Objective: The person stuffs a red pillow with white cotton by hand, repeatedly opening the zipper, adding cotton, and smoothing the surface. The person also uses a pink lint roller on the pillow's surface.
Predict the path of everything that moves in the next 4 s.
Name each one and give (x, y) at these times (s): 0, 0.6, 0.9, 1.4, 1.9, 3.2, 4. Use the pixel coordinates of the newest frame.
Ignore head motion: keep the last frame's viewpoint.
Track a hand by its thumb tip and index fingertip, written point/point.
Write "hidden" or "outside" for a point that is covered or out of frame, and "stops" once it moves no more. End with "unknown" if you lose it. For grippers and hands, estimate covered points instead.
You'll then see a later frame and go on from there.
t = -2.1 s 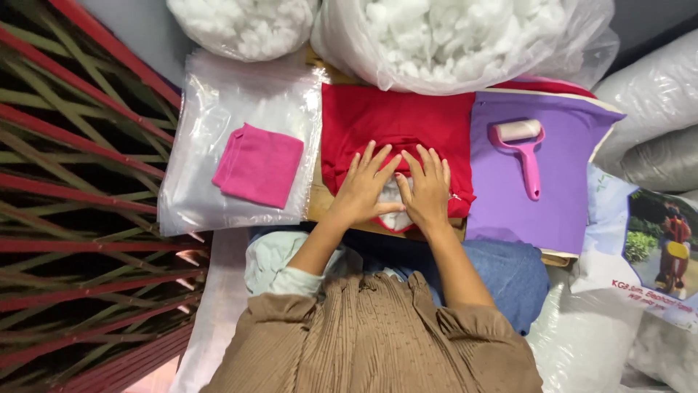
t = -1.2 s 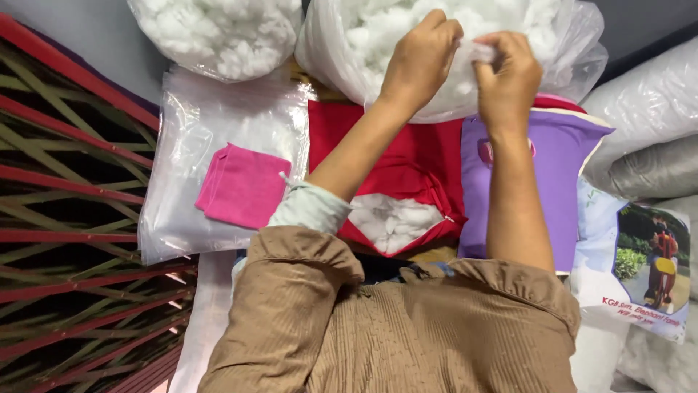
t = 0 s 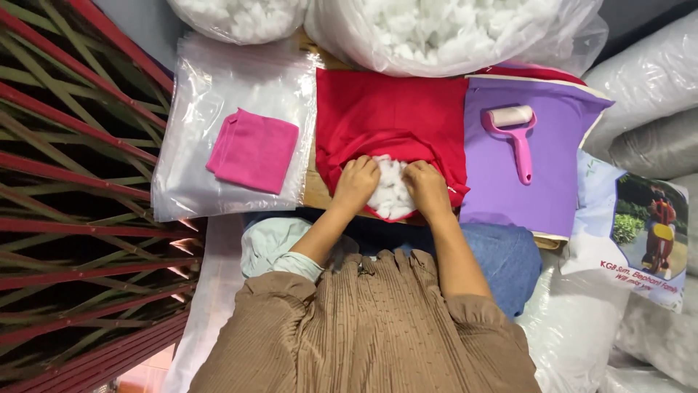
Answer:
handful of white cotton: (389, 178) (388, 173) (392, 162) hidden hidden hidden hidden
handful of white cotton: hidden hidden hidden hidden (475, 27) (396, 163) (409, 166)
left hand: (377, 171)/(378, 171) (383, 174)/(386, 149) (386, 162)/(389, 136) (389, 200)/(388, 169) (446, 46)/(461, 12) (392, 171)/(394, 152) (388, 168)/(388, 157)
right hand: (404, 178)/(403, 176) (390, 173)/(397, 146) (394, 162)/(399, 134) (390, 182)/(392, 155) (470, 55)/(486, 13) (401, 153)/(401, 156) (423, 189)/(427, 176)

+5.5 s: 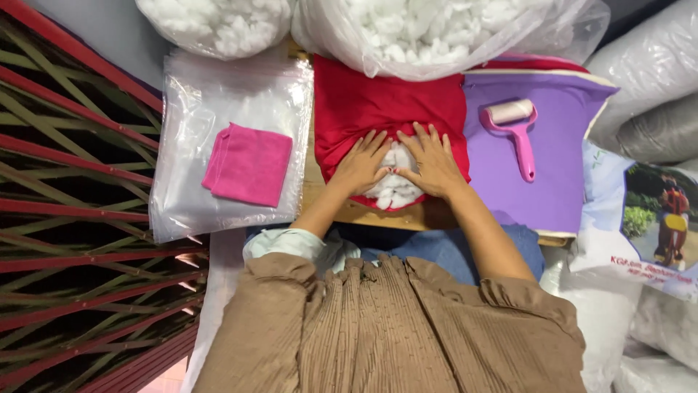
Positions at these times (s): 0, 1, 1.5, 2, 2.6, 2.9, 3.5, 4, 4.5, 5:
red zippered pillow: (390, 131) (392, 142) (392, 137) (407, 129) (392, 135) (389, 142) (400, 146) (399, 138) (394, 145) (392, 150)
left hand: (389, 171)/(391, 140) (353, 191)/(355, 172) (323, 167)/(326, 166) (320, 146)/(323, 130) (356, 173)/(362, 169) (445, 185)/(439, 171) (443, 179)/(442, 177) (401, 177)/(401, 175) (346, 185)/(321, 172) (369, 174)/(358, 154)
right hand: (395, 170)/(398, 134) (431, 186)/(421, 157) (468, 174)/(476, 167) (504, 144)/(511, 141) (482, 149)/(484, 144) (461, 159)/(464, 154) (462, 182)/(461, 177) (492, 158)/(492, 157) (471, 170)/(488, 147) (395, 159)/(405, 141)

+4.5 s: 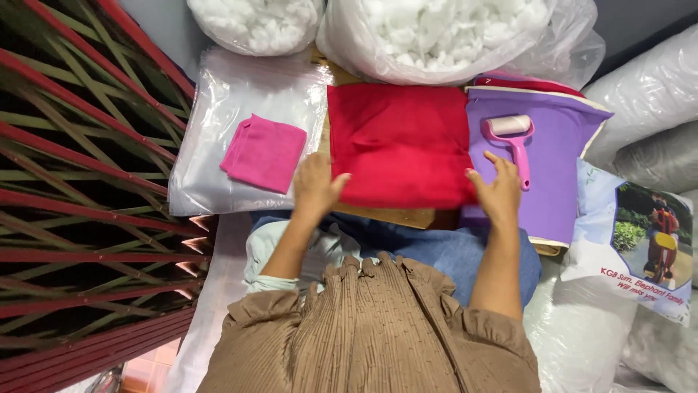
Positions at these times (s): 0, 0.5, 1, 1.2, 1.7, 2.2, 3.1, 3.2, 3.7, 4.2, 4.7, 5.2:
left hand: (352, 174)/(331, 159) (375, 170)/(367, 152) (400, 142)/(392, 116) (392, 144)/(386, 121) (399, 121)/(391, 105) (395, 159)/(389, 133) (410, 155)/(404, 131) (408, 152)/(407, 128) (395, 135)/(389, 118) (391, 112)/(382, 100) (392, 151)/(386, 130) (398, 199)/(392, 177)
right hand: (469, 172)/(486, 153) (400, 157)/(410, 143) (410, 134)/(423, 114) (402, 145)/(411, 123) (412, 127)/(424, 111) (413, 154)/(425, 137) (422, 152)/(433, 131) (414, 152)/(423, 131) (412, 137)/(416, 120) (422, 116)/(438, 104) (425, 149)/(440, 137) (402, 228)/(412, 185)

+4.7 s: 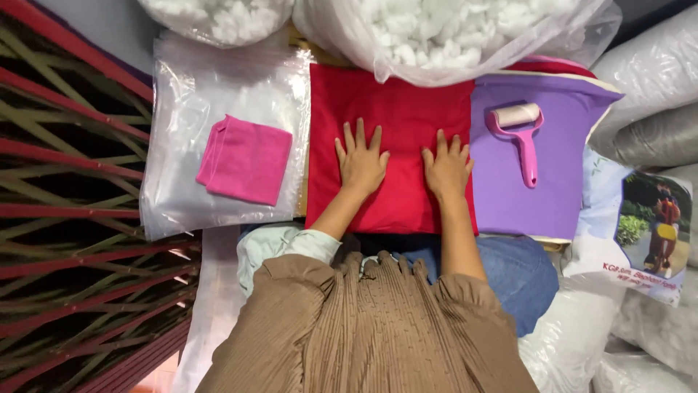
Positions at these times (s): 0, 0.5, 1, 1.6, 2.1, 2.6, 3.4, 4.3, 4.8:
red zippered pillow: (390, 151) (390, 151) (411, 147) (390, 185) (384, 157) (384, 157) (384, 157) (384, 157) (399, 153)
left hand: (387, 154)/(379, 128) (398, 210)/(390, 183) (390, 163)/(409, 153) (355, 180)/(366, 187) (373, 213)/(369, 185) (383, 172)/(374, 146) (376, 123)/(369, 100) (388, 191)/(383, 165) (364, 191)/(377, 167)
right hand: (424, 149)/(439, 133) (403, 238)/(412, 190) (415, 202)/(443, 163) (506, 164)/(512, 168) (387, 197)/(395, 173) (404, 164)/(416, 140) (399, 120)/(407, 99) (427, 181)/(459, 161) (439, 144)/(457, 136)

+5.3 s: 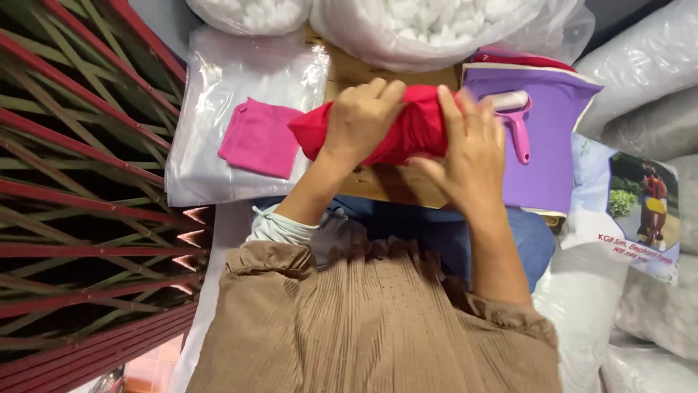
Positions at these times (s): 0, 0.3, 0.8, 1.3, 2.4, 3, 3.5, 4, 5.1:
red zippered pillow: (393, 126) (420, 117) (435, 105) (403, 144) (403, 144) (409, 156) (396, 101) (380, 134) (380, 134)
left hand: (401, 93)/(393, 96) (348, 108)/(364, 103) (357, 99)/(366, 101) (395, 150)/(386, 117) (391, 99)/(384, 83) (380, 123)/(381, 93) (375, 152)/(366, 164) (384, 134)/(375, 105) (371, 93)/(359, 76)
right hand: (410, 160)/(445, 91) (482, 138)/(466, 104) (499, 128)/(499, 110) (432, 134)/(439, 109) (419, 101)/(430, 87) (454, 116)/(463, 108) (450, 170)/(447, 157) (389, 137)/(397, 112) (395, 101)/(401, 82)

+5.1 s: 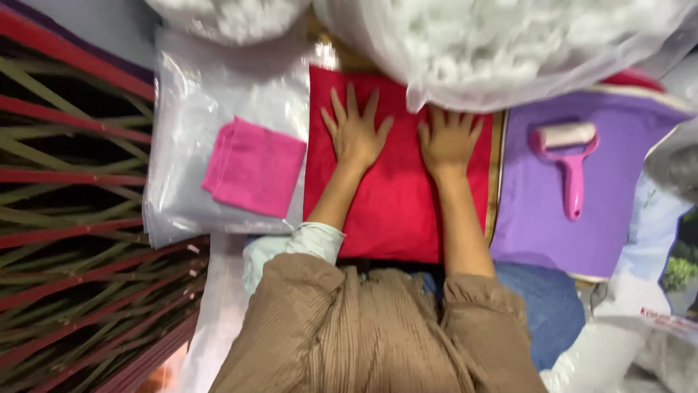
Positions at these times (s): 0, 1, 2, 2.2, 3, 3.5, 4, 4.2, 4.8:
red zippered pillow: (398, 169) (398, 169) (430, 236) (471, 251) (391, 166) stops
left hand: (390, 119)/(376, 92) (391, 215)/(391, 184) (344, 203)/(347, 202) (344, 224)/(368, 206) (383, 204)/(380, 176) (380, 164)/(369, 132) (368, 119)/(356, 93) (388, 158)/(383, 122) (382, 212)/(382, 185)
right hand: (421, 125)/(432, 102) (407, 209)/(419, 180) (549, 258)/(546, 245) (684, 343)/(676, 286) (408, 206)/(416, 181) (419, 163)/(430, 138) (436, 120)/(447, 101) (420, 151)/(429, 121) (431, 206)/(442, 181)

